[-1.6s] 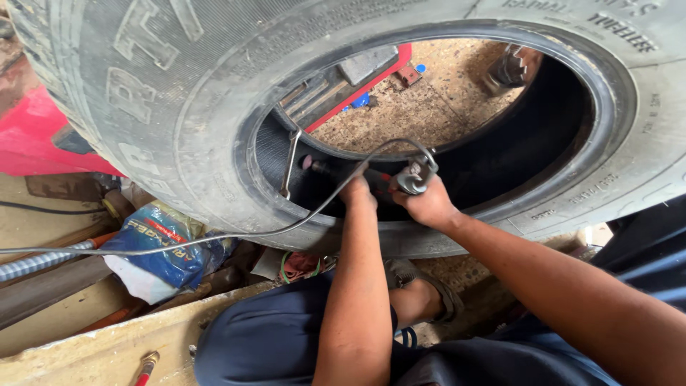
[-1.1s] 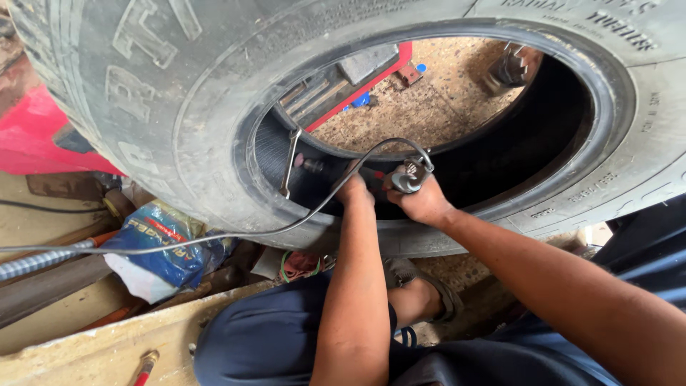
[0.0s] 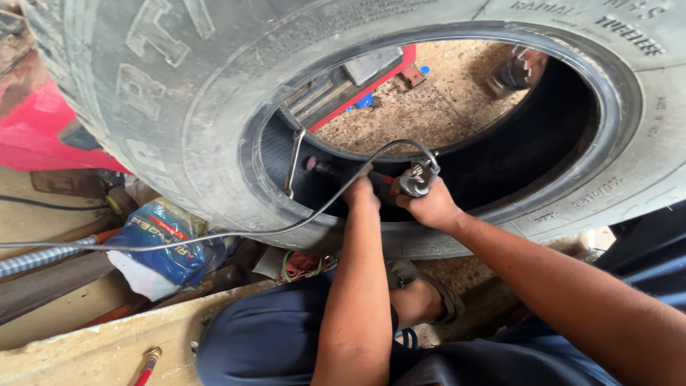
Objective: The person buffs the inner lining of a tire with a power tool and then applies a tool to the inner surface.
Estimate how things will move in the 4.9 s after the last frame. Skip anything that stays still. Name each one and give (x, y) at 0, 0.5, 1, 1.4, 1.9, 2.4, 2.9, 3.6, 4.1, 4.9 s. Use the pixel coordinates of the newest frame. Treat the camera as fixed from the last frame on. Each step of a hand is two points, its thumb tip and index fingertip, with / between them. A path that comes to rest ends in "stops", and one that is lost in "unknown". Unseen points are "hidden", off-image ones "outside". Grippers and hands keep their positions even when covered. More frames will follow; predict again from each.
left hand: (370, 162)/(362, 160) (365, 160)/(364, 165) (367, 158)/(365, 166) (368, 159)/(366, 167) (368, 161)/(363, 164) (366, 163)/(361, 163) (364, 162)/(363, 168) (368, 164)/(362, 164) (364, 170)/(363, 174) (368, 163)/(363, 171)

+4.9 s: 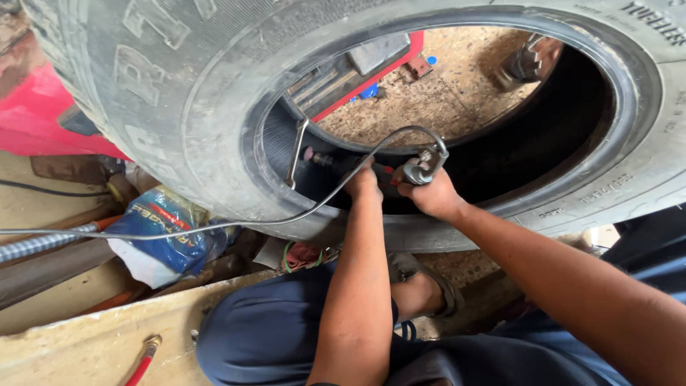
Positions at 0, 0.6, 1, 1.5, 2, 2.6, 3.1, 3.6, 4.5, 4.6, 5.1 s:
corded power drill with pink grinding stone: (389, 173) (386, 175) (387, 177) (384, 176) (388, 176) (385, 177) (415, 176) (418, 169) (422, 160) stops
left hand: (370, 155)/(365, 163) (366, 157)/(365, 165) (369, 157)/(365, 158) (365, 159)/(364, 163) (370, 157)/(365, 159) (367, 159)/(362, 163) (400, 171)/(378, 167) (434, 201)/(420, 167) (445, 192)/(426, 166) (451, 188)/(435, 165) (455, 197)/(434, 175)
right hand: (400, 195)/(396, 186) (401, 195)/(398, 185) (399, 195)/(397, 186) (400, 195)/(397, 185) (400, 194)/(398, 184) (398, 194)/(395, 184) (419, 190)/(419, 179) (415, 173)/(418, 165) (420, 165)/(422, 167) stops

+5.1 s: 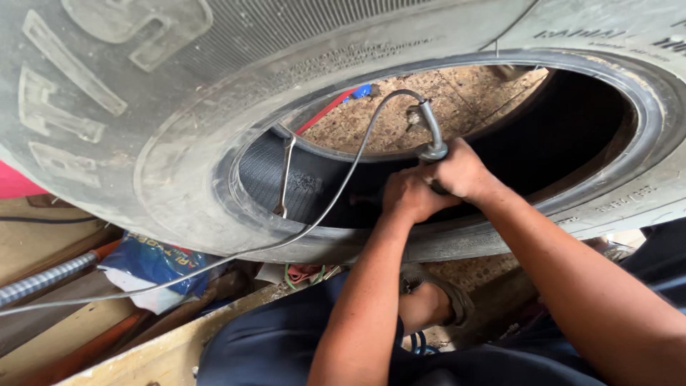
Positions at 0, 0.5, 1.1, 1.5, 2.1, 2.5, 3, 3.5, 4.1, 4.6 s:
corded power drill with pink grinding stone: (426, 167) (424, 167) (419, 165) (420, 166) (419, 168) (417, 172) (413, 173) (415, 174) (420, 177) (421, 175)
left hand: (461, 203)/(438, 178) (452, 209)/(430, 182) (442, 206)/(423, 181) (444, 207)/(424, 180) (445, 205)/(423, 177) (444, 202)/(425, 177) (444, 207)/(424, 181) (448, 206)/(427, 183) (447, 196)/(437, 182) (444, 200)/(430, 177)
right hand: (424, 175)/(424, 171) (421, 173)/(423, 169) (415, 171)/(416, 170) (414, 171)/(416, 172) (415, 175)/(418, 173) (413, 178)/(418, 175) (414, 181)/(417, 177) (414, 181)/(418, 175) (417, 185)/(420, 175) (418, 188)/(421, 180)

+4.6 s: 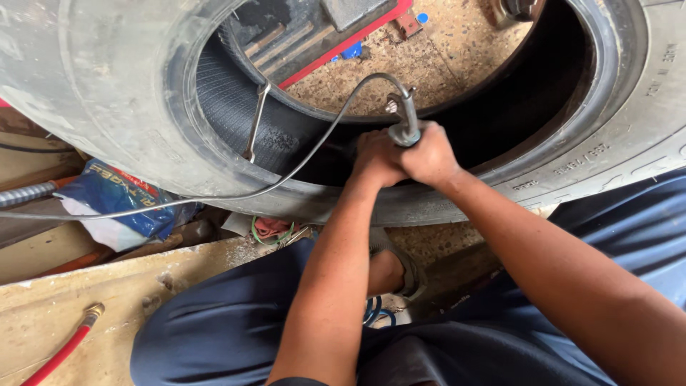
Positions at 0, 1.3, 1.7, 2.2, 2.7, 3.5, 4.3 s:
corded power drill with pink grinding stone: (396, 137) (396, 145) (385, 149) (396, 136) (402, 132) (394, 132) (391, 131)
left hand: (415, 167)/(404, 144) (413, 172)/(407, 148) (398, 166)/(392, 141) (412, 165)/(399, 141) (419, 172)/(409, 145) (405, 174)/(391, 146) (404, 173)/(388, 138)
right hand: (390, 146)/(394, 139) (394, 158)/(396, 146) (380, 158)/(383, 150) (390, 148)/(394, 142) (394, 143)/(401, 139) (385, 143)/(386, 140) (382, 139)/(384, 138)

